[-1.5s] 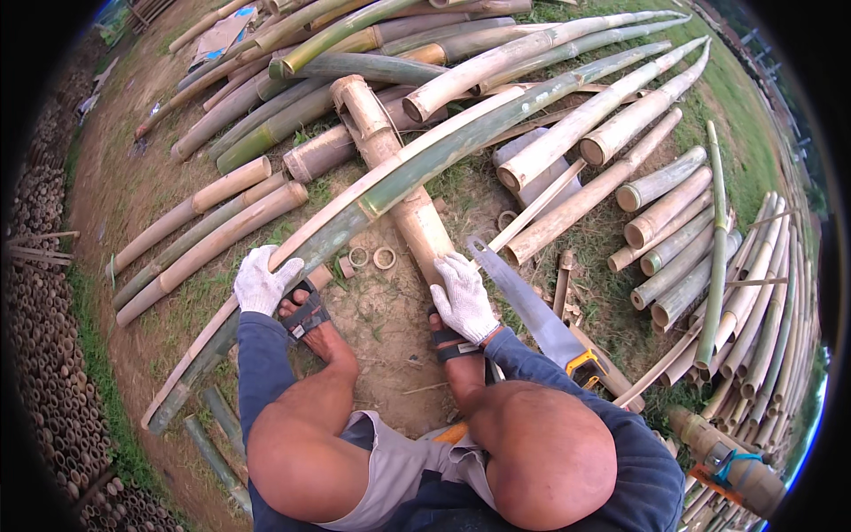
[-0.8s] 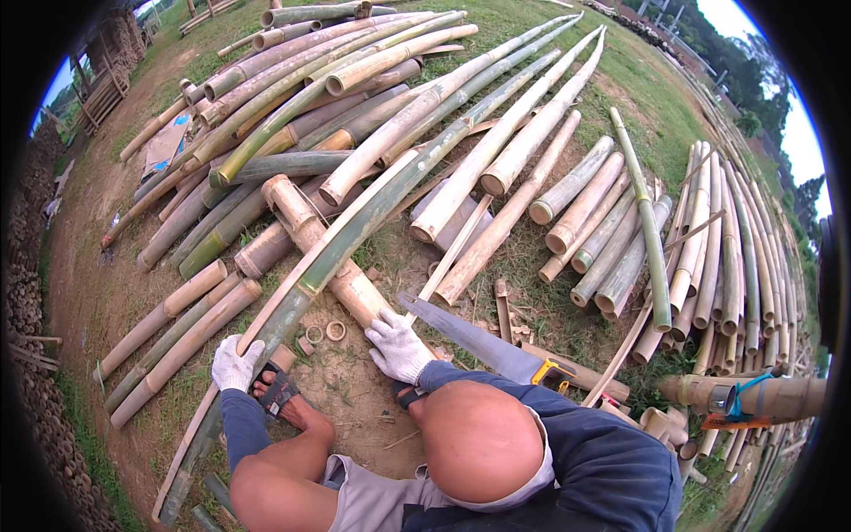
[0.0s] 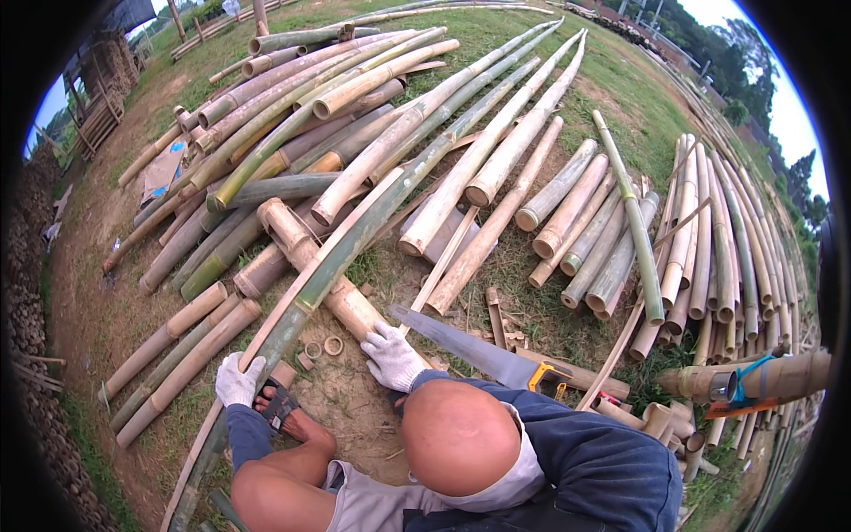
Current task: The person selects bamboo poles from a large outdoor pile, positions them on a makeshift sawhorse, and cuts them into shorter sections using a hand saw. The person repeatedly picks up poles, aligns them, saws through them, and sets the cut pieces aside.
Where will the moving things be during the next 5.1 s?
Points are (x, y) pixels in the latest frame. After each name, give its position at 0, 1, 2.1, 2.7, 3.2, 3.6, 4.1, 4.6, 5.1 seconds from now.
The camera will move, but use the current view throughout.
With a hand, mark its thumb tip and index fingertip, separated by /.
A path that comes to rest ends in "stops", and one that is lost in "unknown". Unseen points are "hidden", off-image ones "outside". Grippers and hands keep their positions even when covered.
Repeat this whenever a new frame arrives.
long green bamboo pole: (322, 282) (319, 292) (351, 251) (360, 237) (354, 248) (353, 246) (349, 258) (339, 271) (329, 277)
thin pale bamboo measuring strip: (270, 326) (260, 346) (244, 378) (230, 398) (234, 401) (228, 402) (241, 383) stops
left hand: (261, 361)/(242, 358) (266, 361)/(242, 356) (237, 426)/(211, 403) (240, 427)/(215, 407) (238, 434)/(214, 416) (233, 428)/(210, 418) (284, 366)/(260, 335) (272, 383)/(253, 356) (266, 392)/(245, 366)
right hand: (370, 366)/(364, 346) (372, 362)/(366, 344) (373, 362)/(366, 343) (315, 305)/(298, 283) (313, 305)/(289, 299) (307, 300)/(284, 295) (308, 303)/(289, 295) (472, 353)/(468, 327) (556, 389)/(564, 367)

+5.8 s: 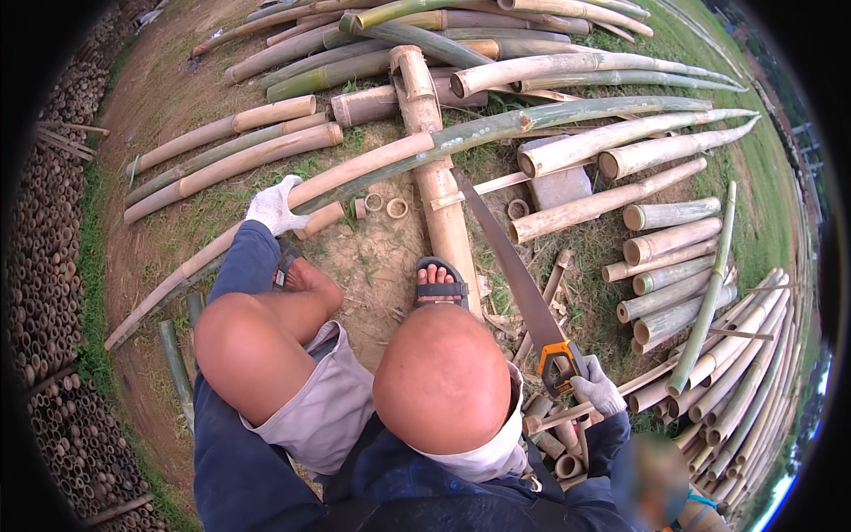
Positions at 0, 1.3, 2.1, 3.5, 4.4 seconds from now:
long green bamboo pole: (441, 142) (435, 148) (439, 148) (437, 146) (418, 149)
thin pale bamboo measuring strip: (273, 207) (268, 218) (268, 222) (230, 207) (230, 207)
hand saw with yellow and black handle: (528, 295) (466, 198) (461, 187) (453, 218) (414, 123)
left hand: (307, 220)/(300, 184) (305, 223)/(296, 188) (306, 223)/(297, 192) (364, 196)/(348, 171) (361, 191)/(342, 171)
right hand: (573, 382)/(576, 368) (485, 278)/(498, 241) (476, 259)/(488, 222) (480, 317)/(492, 282) (443, 199)/(452, 170)

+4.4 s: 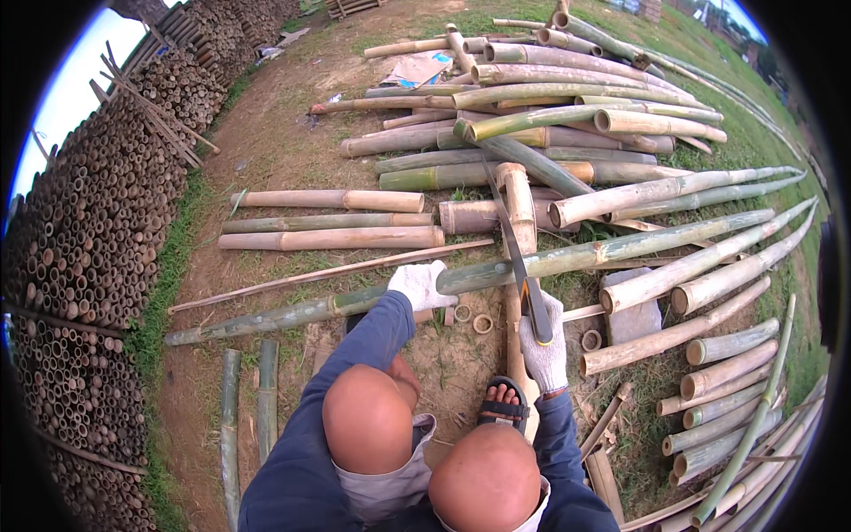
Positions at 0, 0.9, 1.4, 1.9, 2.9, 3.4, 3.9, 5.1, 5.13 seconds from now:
long green bamboo pole: (512, 271) (508, 270) (508, 270) (508, 271) (534, 266) (538, 261) (553, 256) stops
hand saw with yellow and black handle: (515, 255) (518, 273) (517, 266) (516, 268) (519, 291) (519, 284) (517, 294) (511, 292) (511, 291)
left hand: (454, 301)/(439, 278) (457, 302)/(440, 277) (458, 302)/(440, 276) (456, 301)/(440, 277) (481, 308)/(478, 259) (488, 297)/(480, 256) (485, 292)/(475, 249) (477, 288)/(469, 253) (477, 288)/(468, 254)
right hand: (527, 328)/(539, 303) (527, 343)/(539, 318) (527, 345)/(538, 318) (523, 345)/(537, 322) (522, 353)/(536, 324) (523, 342)/(537, 315) (510, 334)/(525, 306) (501, 343)/(518, 312) (501, 344)/(518, 313)

